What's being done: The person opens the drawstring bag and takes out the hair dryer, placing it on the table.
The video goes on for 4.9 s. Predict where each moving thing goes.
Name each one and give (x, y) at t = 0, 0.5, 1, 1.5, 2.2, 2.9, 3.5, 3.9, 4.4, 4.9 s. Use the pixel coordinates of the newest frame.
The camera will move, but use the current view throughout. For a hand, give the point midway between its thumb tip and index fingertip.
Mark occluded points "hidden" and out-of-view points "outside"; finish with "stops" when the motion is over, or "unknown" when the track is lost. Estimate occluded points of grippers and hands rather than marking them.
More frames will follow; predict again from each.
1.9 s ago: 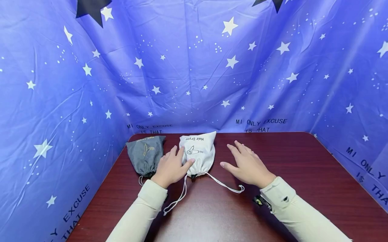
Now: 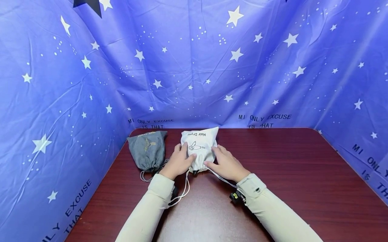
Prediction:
white drawstring bag: (200, 147) (200, 148) (199, 147) (200, 147) (200, 149) (202, 152) (205, 155) (206, 156) (210, 158) (213, 161)
left hand: (196, 148) (193, 146) (197, 148) (198, 150) (200, 153) (203, 157) (206, 160) (208, 162) (212, 164) (215, 167)
right hand: (213, 155) (209, 153) (206, 154) (206, 155) (208, 158) (210, 162) (213, 165) (215, 167) (219, 170) (223, 173)

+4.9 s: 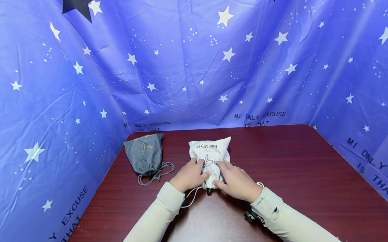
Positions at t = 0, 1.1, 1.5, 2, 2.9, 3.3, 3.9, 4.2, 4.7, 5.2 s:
white drawstring bag: (210, 161) (213, 164) (215, 166) (217, 167) (219, 168) (219, 168) (219, 168) (219, 168) (219, 165) (219, 162)
left hand: (212, 168) (215, 173) (217, 175) (219, 177) (218, 176) (215, 196) (216, 198) (215, 194) (217, 192) (218, 187)
right hand: (220, 172) (225, 177) (226, 179) (228, 181) (231, 181) (238, 194) (234, 198) (234, 197) (235, 192) (234, 186)

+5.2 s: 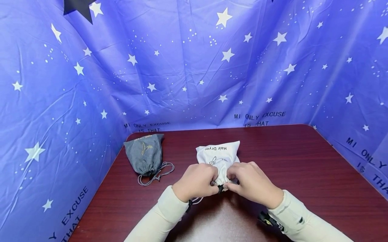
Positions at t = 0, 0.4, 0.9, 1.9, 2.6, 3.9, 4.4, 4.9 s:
left hand: (218, 186) (219, 182) (219, 176) (219, 174) (218, 174) (217, 172) stops
right hand: (233, 186) (233, 181) (234, 175) (238, 172) (239, 172) (240, 172) stops

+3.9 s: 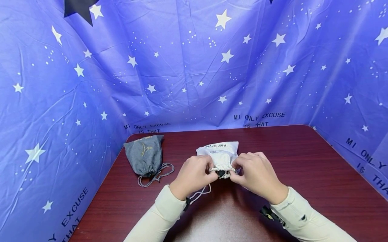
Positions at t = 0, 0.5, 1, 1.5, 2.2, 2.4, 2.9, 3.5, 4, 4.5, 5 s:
left hand: (216, 173) (215, 172) (214, 171) (213, 170) (211, 169) (211, 169) (210, 168) (209, 168) stops
right hand: (240, 173) (240, 172) (242, 170) (243, 169) (244, 169) (244, 169) (246, 168) (247, 167) (249, 165) stops

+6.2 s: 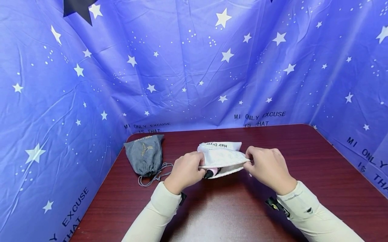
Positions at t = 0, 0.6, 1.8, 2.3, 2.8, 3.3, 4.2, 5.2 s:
pink and black hair dryer: (212, 172) (215, 174) (217, 175) (217, 181) (218, 182) (216, 187) stops
left hand: (205, 169) (207, 170) (210, 176) (213, 179) (213, 180) (213, 177) (214, 166) (216, 148)
right hand: (255, 162) (255, 161) (257, 160) (254, 163) (248, 174) (245, 183) (235, 198) (228, 197)

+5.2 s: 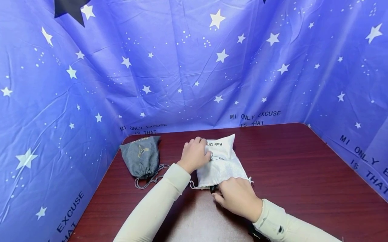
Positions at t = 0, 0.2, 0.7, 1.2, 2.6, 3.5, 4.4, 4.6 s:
pink and black hair dryer: (213, 188) (213, 189) (214, 188) (213, 188) (219, 189) (230, 188) hidden hidden
left hand: (212, 148) (213, 146) (215, 141) (214, 142) (210, 145) (201, 149) (195, 151) (194, 155)
right hand: (225, 197) (225, 197) (224, 197) (224, 195) (230, 195) (243, 191) (248, 187) (249, 185)

